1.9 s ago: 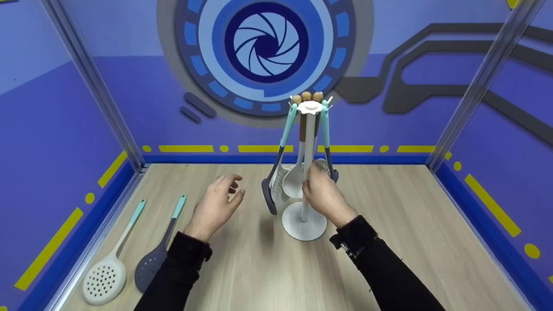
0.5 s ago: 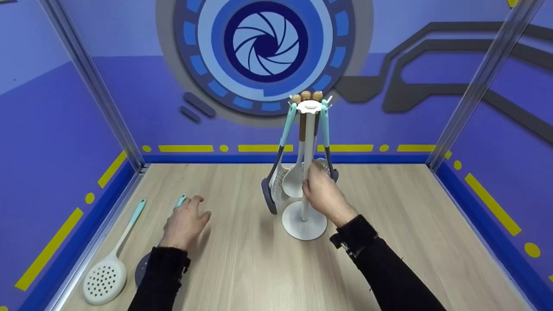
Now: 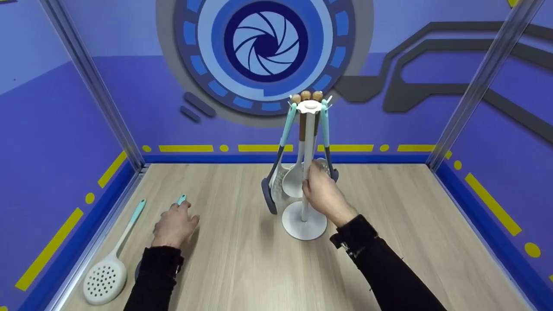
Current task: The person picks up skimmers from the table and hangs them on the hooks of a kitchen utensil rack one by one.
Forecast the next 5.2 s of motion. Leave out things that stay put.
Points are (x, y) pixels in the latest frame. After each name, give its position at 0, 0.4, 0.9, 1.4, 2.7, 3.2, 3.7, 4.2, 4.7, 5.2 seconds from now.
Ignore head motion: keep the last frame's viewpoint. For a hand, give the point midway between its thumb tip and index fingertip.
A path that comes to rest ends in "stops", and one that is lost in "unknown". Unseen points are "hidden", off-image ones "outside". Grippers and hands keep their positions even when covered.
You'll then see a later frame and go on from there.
dark gray skimmer with teal handle: (162, 245) (162, 245) (163, 245) (166, 243) (174, 229) (179, 224) (187, 214) (195, 204) (202, 197) (209, 191)
left hand: (197, 213) (191, 217) (183, 223) (179, 231) (183, 222) (188, 216) (196, 207) (203, 200) (209, 197) (215, 192)

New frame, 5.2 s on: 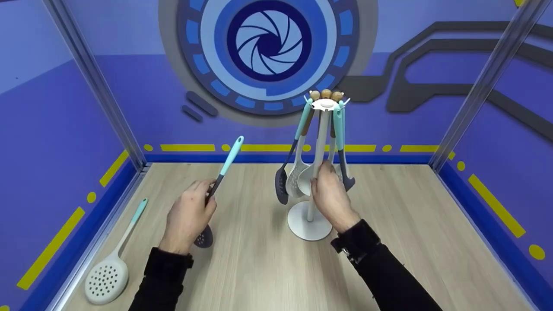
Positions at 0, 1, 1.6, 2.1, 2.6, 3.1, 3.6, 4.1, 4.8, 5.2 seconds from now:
dark gray skimmer with teal handle: (212, 191) (223, 186) (230, 184) (238, 179) (245, 175) (254, 173) (262, 170) (267, 166) (272, 163) (276, 163)
left hand: (218, 192) (229, 188) (236, 186) (244, 181) (251, 177) (258, 175) (266, 173) (272, 169) (276, 166) (278, 168)
right hand: (320, 174) (320, 173) (319, 177) (317, 183) (311, 194) (307, 203) (303, 210) (301, 219) (300, 226) (300, 226)

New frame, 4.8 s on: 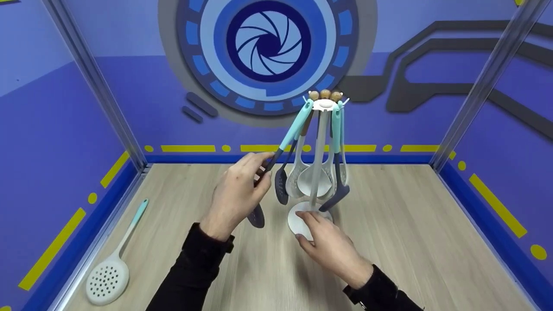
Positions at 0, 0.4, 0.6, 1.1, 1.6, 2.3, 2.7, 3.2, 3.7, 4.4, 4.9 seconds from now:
dark gray skimmer with teal handle: (271, 163) (275, 163) (277, 163) (284, 166) (288, 166) (292, 166) stops
left hand: (275, 167) (278, 168) (279, 169) (285, 173) (290, 174) (293, 175) (292, 176) (282, 180) (264, 185) (241, 189) (225, 190)
right hand: (300, 227) (300, 227) (300, 227) (302, 228) (302, 229) (309, 235) (313, 239) stops

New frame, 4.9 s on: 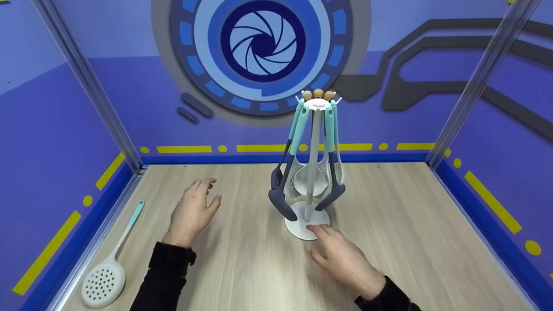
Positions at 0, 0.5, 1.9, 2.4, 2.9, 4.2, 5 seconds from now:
white skimmer with teal handle: (113, 255) (113, 255) (113, 255) (113, 255) (113, 255) (116, 251) (123, 242)
left hand: (221, 191) (204, 195) (168, 207) (157, 216) (143, 225) (128, 235) (136, 228)
right hand: (312, 240) (312, 241) (298, 252) (289, 260) (282, 271) stops

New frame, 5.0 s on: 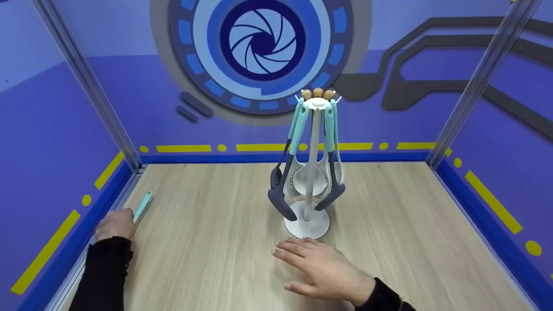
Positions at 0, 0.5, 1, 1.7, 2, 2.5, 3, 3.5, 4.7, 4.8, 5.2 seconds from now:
white skimmer with teal handle: (121, 242) (128, 232) (135, 222) (148, 212) (152, 208) (161, 202) (172, 197) (180, 195) (206, 196) (209, 196) (218, 196)
left hand: (135, 227) (144, 216) (148, 210) (158, 202) (160, 199) (169, 196) (178, 194) (187, 192) (213, 191) (215, 191) (224, 192)
right hand: (283, 271) (283, 270) (284, 266) (286, 262) (286, 260) (288, 255) (289, 252) (291, 247) (296, 230) (296, 228) (298, 221)

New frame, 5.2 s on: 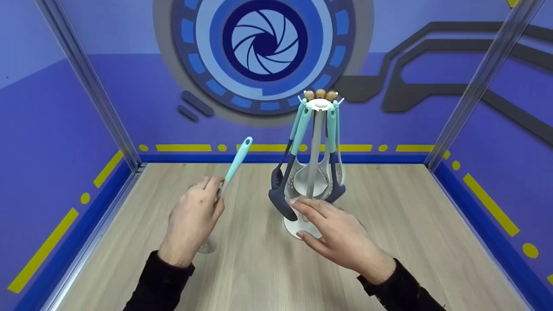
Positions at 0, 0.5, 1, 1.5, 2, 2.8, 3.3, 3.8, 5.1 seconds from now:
white skimmer with teal handle: (219, 195) (232, 197) (244, 198) (256, 200) (268, 203) (286, 203) (293, 203) (299, 198) (311, 178)
left hand: (225, 191) (238, 195) (249, 197) (260, 200) (272, 203) (288, 206) (295, 207) (299, 207) (265, 188)
right hand: (299, 221) (299, 214) (301, 206) (301, 200) (298, 196) (298, 192) (303, 188) (306, 183) (318, 155)

